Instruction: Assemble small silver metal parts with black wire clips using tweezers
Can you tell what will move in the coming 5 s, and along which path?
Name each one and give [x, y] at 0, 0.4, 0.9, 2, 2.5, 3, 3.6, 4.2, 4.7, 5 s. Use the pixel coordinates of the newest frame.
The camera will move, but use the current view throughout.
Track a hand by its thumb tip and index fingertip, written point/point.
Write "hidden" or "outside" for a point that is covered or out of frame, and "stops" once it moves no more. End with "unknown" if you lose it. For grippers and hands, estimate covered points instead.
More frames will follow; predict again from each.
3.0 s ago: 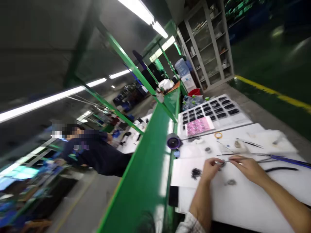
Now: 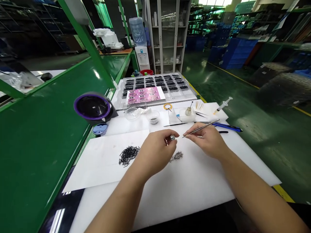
metal tweezers: [200, 128] [199, 135] [201, 137] [203, 142] [212, 132] [210, 133] [208, 128] [203, 138] [196, 150] [193, 152]
small silver metal part: [173, 137] [175, 149] [176, 150] [177, 151] [177, 155] [176, 156] [175, 154] [175, 151] stops
small silver metal part: hidden [187, 132] [187, 132] [187, 132] [187, 132] [187, 132] [187, 132] [181, 139] [175, 147] [174, 147]
left hand: [177, 141]/[180, 139] [178, 152]/[182, 153] [179, 153]/[180, 160] [177, 152]/[177, 160] [178, 157]/[186, 158] [178, 158]/[184, 161] [177, 158]/[183, 157] [177, 153]/[182, 153] [178, 153]/[179, 159] [177, 153]/[180, 158]
right hand: [186, 136]/[186, 135] [182, 144]/[182, 142] [183, 148]/[183, 145] [182, 151]/[181, 147] [194, 141]/[191, 143] [195, 136]/[187, 139] [199, 128]/[195, 130] [182, 141]/[179, 135] [179, 151]/[177, 147] [179, 151]/[175, 148]

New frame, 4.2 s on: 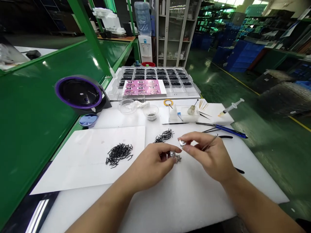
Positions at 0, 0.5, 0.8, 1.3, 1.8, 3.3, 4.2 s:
metal tweezers: [209, 144] [201, 158] [196, 160] [196, 135] [170, 126] [178, 145] [176, 145]
small silver metal part: [173, 154] [172, 154] [171, 154] [171, 153] [156, 139] [162, 148] [163, 147]
small silver metal part: [182, 142] [176, 153] [173, 153] [191, 138] hidden hidden hidden
left hand: [176, 158]/[181, 157] [177, 157]/[178, 165] [175, 158]/[178, 164] [173, 156]/[179, 153] [162, 140]/[164, 139] [165, 151]/[173, 152] [167, 151]/[172, 154]
right hand: [183, 145]/[180, 137] [179, 156]/[177, 152] [178, 156]/[175, 153] [192, 141]/[192, 141] [174, 132]/[176, 135] [172, 142]/[164, 137] [171, 141]/[159, 140]

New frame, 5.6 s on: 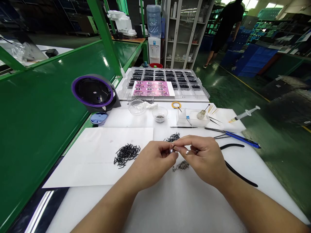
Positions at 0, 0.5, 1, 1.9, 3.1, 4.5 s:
metal tweezers: [191, 152] [193, 149] [190, 153] [191, 148] [191, 151] [191, 128]
small silver metal part: [173, 151] [172, 150] [170, 154] [171, 151] [171, 153] [167, 157]
left hand: [178, 153]/[178, 162] [179, 154]/[179, 162] [176, 158]/[175, 166] [178, 155]/[175, 165] [179, 158]/[177, 165] [161, 146]/[165, 146]
right hand: [181, 151]/[171, 147] [182, 151]/[173, 148] [180, 152]/[169, 148] [177, 148]/[171, 144] [176, 149]/[171, 146] [180, 133]/[177, 143]

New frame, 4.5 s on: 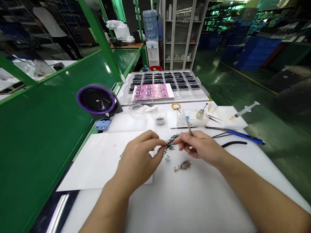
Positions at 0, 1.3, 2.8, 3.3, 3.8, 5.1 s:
metal tweezers: [190, 129] [191, 148] [171, 140] [183, 133] [196, 126] [195, 141]
small silver metal part: [168, 158] [164, 150] hidden hidden hidden [171, 149]
left hand: [161, 148]/[166, 148] [164, 154]/[168, 152] unknown
right hand: [179, 134]/[177, 145] [181, 159]/[180, 160] [174, 160]/[175, 165] unknown

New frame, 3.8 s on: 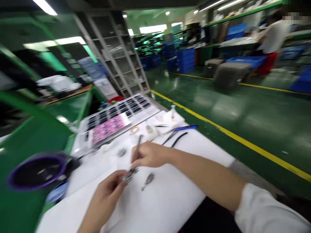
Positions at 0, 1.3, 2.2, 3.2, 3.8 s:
metal tweezers: [138, 149] [138, 163] [141, 163] [144, 162] [145, 164]
small silver metal part: hidden [129, 181] [129, 181] [139, 218] [139, 218]
right hand: [131, 169]/[132, 168] [130, 178]/[125, 178] [128, 182]/[124, 181] [133, 174]/[131, 175] [134, 176]/[130, 176]

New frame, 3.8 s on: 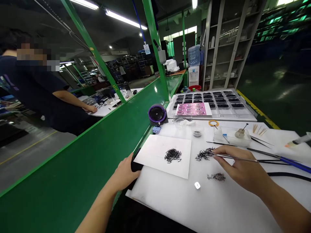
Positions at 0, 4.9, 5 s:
metal tweezers: [236, 158] [223, 155] [220, 156]
black smartphone: [137, 164] [129, 174] [129, 174]
left hand: [138, 170]/[133, 152] [128, 187]/[125, 182] [129, 187]/[125, 183]
right hand: [216, 156]/[213, 153] [214, 157]/[209, 159] [213, 158]/[208, 160]

